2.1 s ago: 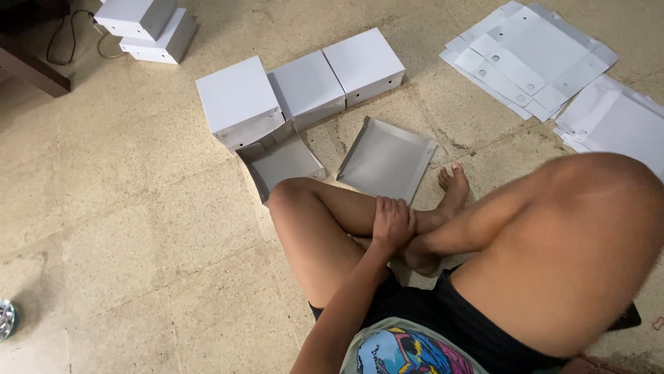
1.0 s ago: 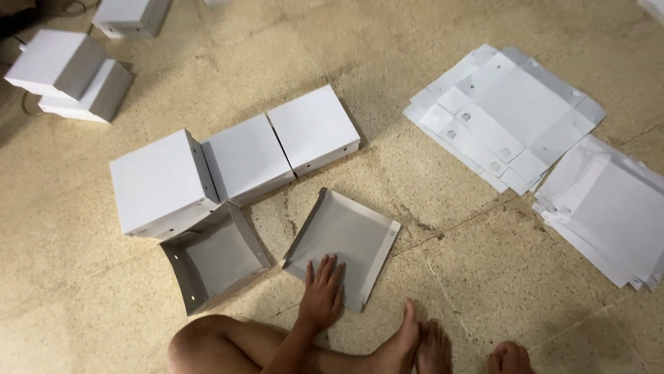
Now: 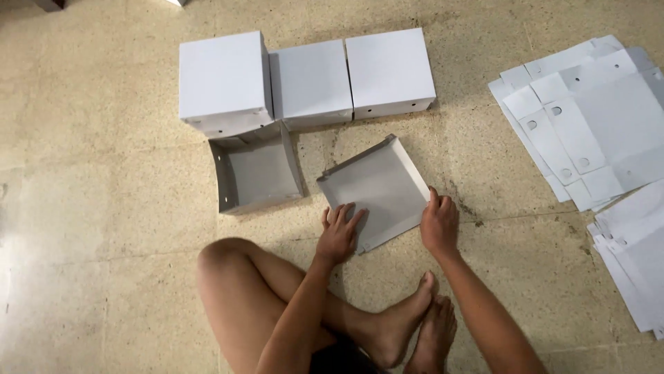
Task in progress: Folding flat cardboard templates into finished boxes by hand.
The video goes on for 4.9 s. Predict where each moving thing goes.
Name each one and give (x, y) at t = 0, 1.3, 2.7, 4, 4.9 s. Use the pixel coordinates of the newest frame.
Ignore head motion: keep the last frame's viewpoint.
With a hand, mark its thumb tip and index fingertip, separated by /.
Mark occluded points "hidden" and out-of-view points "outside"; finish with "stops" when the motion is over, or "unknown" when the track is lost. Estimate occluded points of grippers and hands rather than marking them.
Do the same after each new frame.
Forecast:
shallow cardboard box lid with grey inside: (376, 194) (372, 195) (391, 183) (381, 184) (377, 175)
left hand: (352, 230)/(364, 211) (347, 230)/(361, 222) (349, 252)/(340, 243) (348, 234)/(351, 223) (353, 222)/(349, 216)
right hand: (432, 205)/(433, 189) (418, 223)/(418, 215) (387, 235)/(387, 222) (423, 221)/(424, 209) (415, 205)/(433, 190)

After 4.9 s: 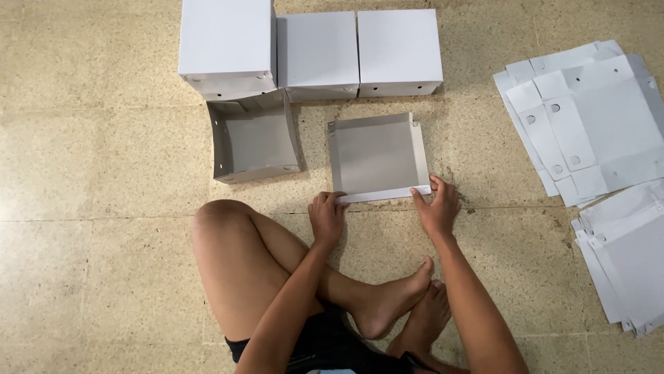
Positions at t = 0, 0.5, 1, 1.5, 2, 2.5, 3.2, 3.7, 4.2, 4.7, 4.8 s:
left hand: (347, 203)/(344, 196) (341, 202)/(350, 199) (340, 205)/(352, 201) (332, 201)/(340, 194) (326, 193)/(323, 186) (323, 189)/(317, 188) stops
right hand: (411, 191)/(430, 178) (424, 195)/(424, 186) (422, 192)/(420, 188) (423, 195)/(417, 191) (418, 195)/(416, 194) (409, 202)/(404, 199) stops

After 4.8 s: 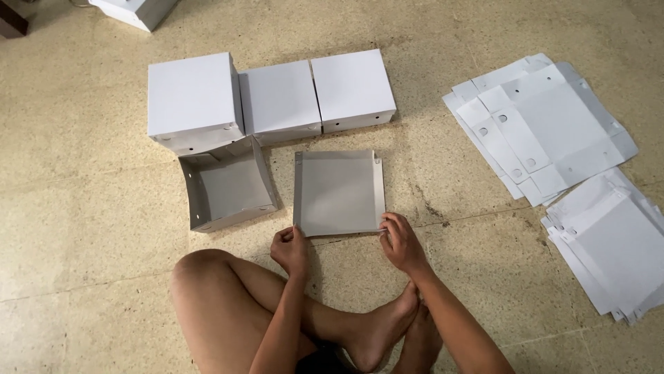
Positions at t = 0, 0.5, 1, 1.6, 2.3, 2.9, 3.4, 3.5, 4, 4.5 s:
left hand: (296, 230)/(294, 232) (299, 230)/(295, 227) (304, 234)/(302, 228) (305, 231)/(301, 225) (301, 237)/(301, 232) (308, 238)/(303, 234) (311, 239)/(308, 235) (310, 240)/(309, 237) (309, 237)/(304, 231) (321, 249)/(308, 236)
right hand: (383, 233)/(381, 231) (383, 229)/(381, 227) (386, 225)/(385, 221) (384, 220)/(387, 212) (381, 220)/(383, 216) (382, 228)/(387, 225) (378, 230)/(381, 226) (378, 230)/(381, 227) (386, 227)/(397, 215) (384, 228)/(384, 228)

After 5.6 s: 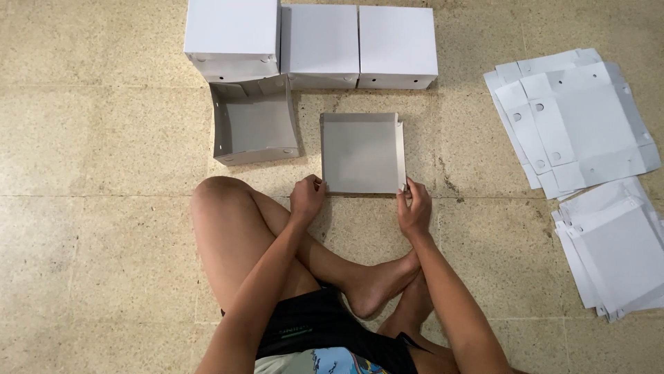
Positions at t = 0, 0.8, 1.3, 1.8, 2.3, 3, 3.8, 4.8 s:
left hand: (323, 184)/(319, 184) (327, 192)/(322, 181) (324, 192)/(322, 180) (325, 192)/(323, 181) (325, 191)/(323, 180) (328, 190)/(324, 179) (329, 190)/(325, 174) (357, 198)/(367, 194)
right hand: (398, 191)/(405, 181) (388, 195)/(400, 180) (386, 196)/(392, 181) (387, 195)/(393, 182) (392, 195)/(393, 179) (393, 194)/(396, 178) (396, 192)/(401, 176) (402, 185)/(404, 192)

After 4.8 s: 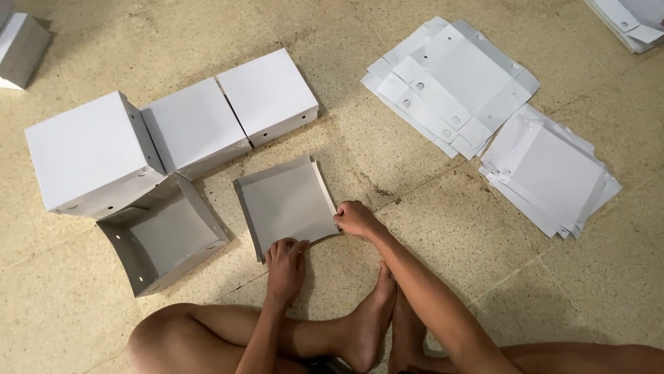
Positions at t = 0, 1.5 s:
shallow cardboard box lid with grey inside: (286, 206) (266, 214)
right hand: (337, 219)/(342, 223) (315, 241)/(315, 232)

